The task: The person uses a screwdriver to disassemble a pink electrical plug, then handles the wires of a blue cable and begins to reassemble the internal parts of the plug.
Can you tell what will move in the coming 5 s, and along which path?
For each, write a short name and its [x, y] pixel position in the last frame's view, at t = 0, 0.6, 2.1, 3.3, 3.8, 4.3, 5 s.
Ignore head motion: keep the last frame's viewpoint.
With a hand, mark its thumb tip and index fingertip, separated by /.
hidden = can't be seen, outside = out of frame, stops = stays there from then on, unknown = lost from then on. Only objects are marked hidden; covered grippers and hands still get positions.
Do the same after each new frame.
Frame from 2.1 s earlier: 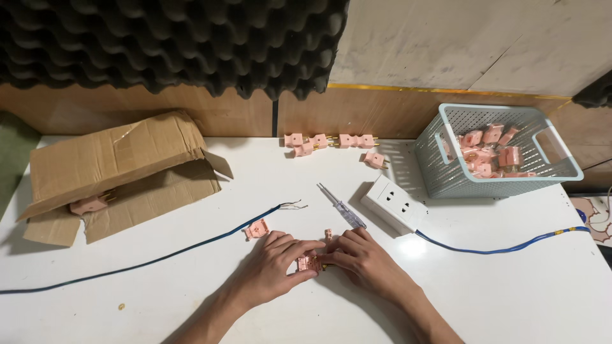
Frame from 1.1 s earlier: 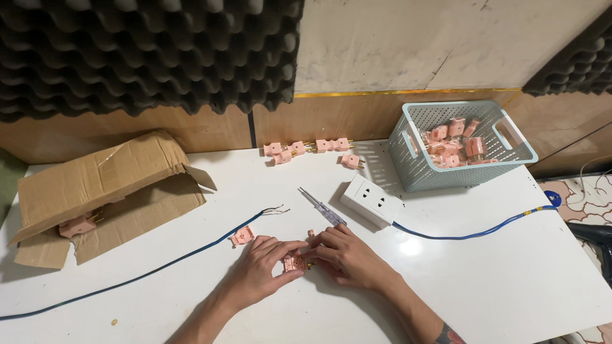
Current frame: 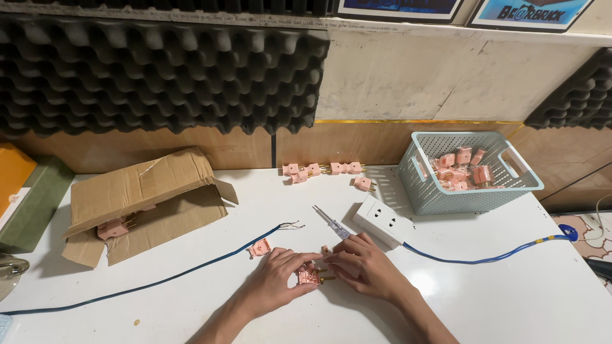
pink plug body with brass prongs: [308, 275] [308, 274] [314, 266] [314, 268] [313, 267] [312, 267] [309, 263]
left hand: [315, 287]/[320, 260] [315, 286]/[321, 258] [323, 289]/[323, 270] [321, 274]/[313, 271] [318, 276]/[313, 276] [316, 277]/[313, 272] [315, 272]/[312, 264]
right hand: [331, 267]/[323, 262] [332, 264]/[326, 261] [333, 276]/[332, 272] [326, 275]/[321, 271] [324, 277]/[318, 274] [326, 279]/[325, 272] [325, 273]/[322, 268]

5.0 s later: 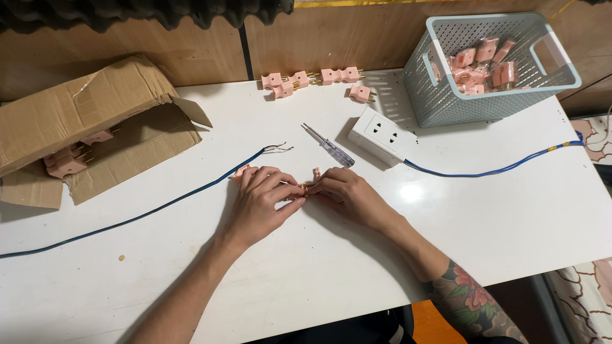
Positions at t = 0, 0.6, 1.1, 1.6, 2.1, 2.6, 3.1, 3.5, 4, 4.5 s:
clear-handled tester screwdriver: [329, 146] [329, 146] [329, 146] [329, 146] [329, 146] [330, 144] [351, 135] [343, 161] [335, 173] [334, 178]
small pink plug insert: [317, 173] [317, 173] [317, 173] [313, 179] [301, 190] stops
left hand: [304, 200]/[301, 192] [300, 199]/[299, 191] [303, 202]/[300, 178] [297, 201]/[297, 173] [298, 201]/[298, 175] [303, 200]/[300, 177] [301, 194]/[297, 183] stops
right hand: [316, 200]/[312, 195] [317, 201]/[312, 199] [330, 177]/[322, 169] [316, 189]/[314, 172] [305, 200]/[303, 184] [337, 160]/[341, 142] [350, 142]/[358, 129] [336, 160]/[335, 148] [328, 173]/[328, 161] [328, 177]/[327, 164]

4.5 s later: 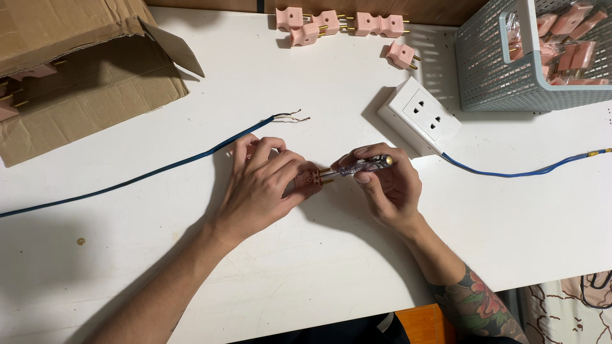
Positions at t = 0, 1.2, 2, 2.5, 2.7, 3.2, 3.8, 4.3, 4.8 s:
clear-handled tester screwdriver: [358, 167] [333, 177] [334, 176] [336, 180] [339, 185] [344, 183] [345, 176] [347, 184] [352, 186]
right hand: [358, 172]/[359, 155] [349, 180]/[343, 164] [331, 180]/[334, 172] [348, 178]/[336, 165] [338, 192]/[337, 170] [334, 183]/[341, 174] [344, 176]/[350, 157] [340, 193]/[343, 161] [363, 186]/[357, 170]

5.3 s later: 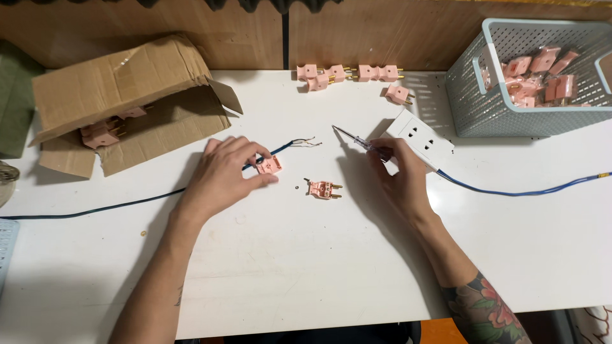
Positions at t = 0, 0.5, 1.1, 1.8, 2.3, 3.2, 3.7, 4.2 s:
pink plug body with brass prongs: [321, 190] [320, 188] [319, 187] [321, 187] [320, 187] [318, 180] [321, 187] [308, 164]
pink plug cover half: [270, 165] [269, 166] [269, 166] [274, 166] [283, 170] [316, 175] [321, 185] [307, 162]
clear-handled tester screwdriver: [363, 143] [351, 141] stops
left hand: [274, 184]/[270, 160] [315, 197]/[314, 183] [273, 187]/[260, 169] [266, 168]/[259, 163] [269, 169]/[262, 166] [324, 198]/[315, 152] [310, 195]/[316, 165] [301, 173]/[299, 168]
right hand: [373, 154]/[376, 144] [328, 198]/[328, 178] [328, 198]/[332, 171] [334, 188]/[332, 178] [330, 184]/[328, 166] [327, 187]/[325, 167] [324, 196]/[321, 177] [335, 169]/[336, 139]

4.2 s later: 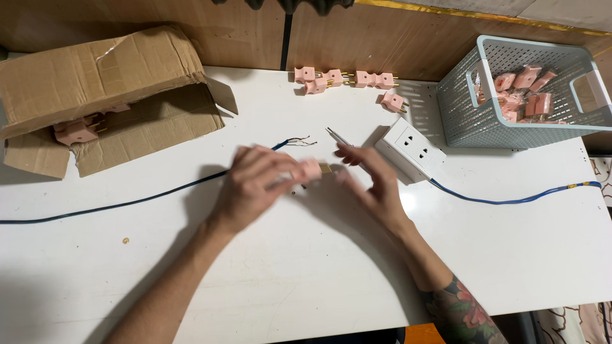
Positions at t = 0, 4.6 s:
pink plug body with brass prongs: [310, 170] [327, 201]
pink plug cover half: [309, 168] [327, 200]
left hand: [302, 179]/[300, 175] [330, 222]/[325, 188]
right hand: [336, 176]/[338, 146] [379, 161]/[381, 150]

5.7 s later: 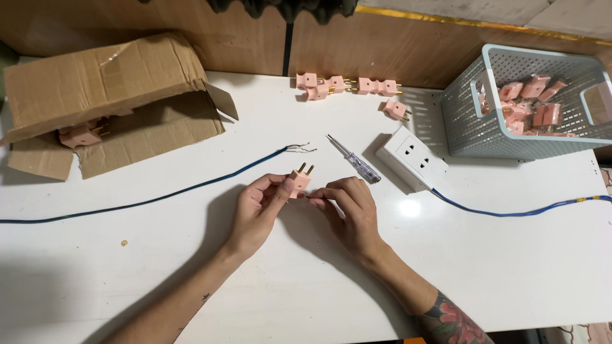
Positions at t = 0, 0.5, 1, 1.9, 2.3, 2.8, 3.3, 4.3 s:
pink plug body with brass prongs: [297, 183] [308, 190] [316, 192] [284, 168] [287, 171] [290, 172] [288, 173] [296, 189]
pink plug cover half: [297, 183] [308, 190] [316, 192] [284, 168] [287, 171] [290, 172] [288, 173] [296, 189]
clear-handled tester screwdriver: [355, 160] [355, 160] [355, 160] [345, 180] [325, 193] [325, 195] stops
left hand: [293, 182]/[300, 186] [308, 189]/[312, 193] [313, 192]/[317, 196] [276, 170]/[281, 174] [278, 173]/[284, 174] [282, 176]/[287, 177] [281, 178]/[283, 176] [294, 203]/[288, 198]
right hand: [313, 198]/[315, 195] [315, 194]/[320, 192] [317, 193]/[329, 167] [346, 186]/[350, 176] [339, 201]/[331, 196] [336, 204]/[328, 199] [332, 208]/[329, 197] [321, 206]/[325, 196]

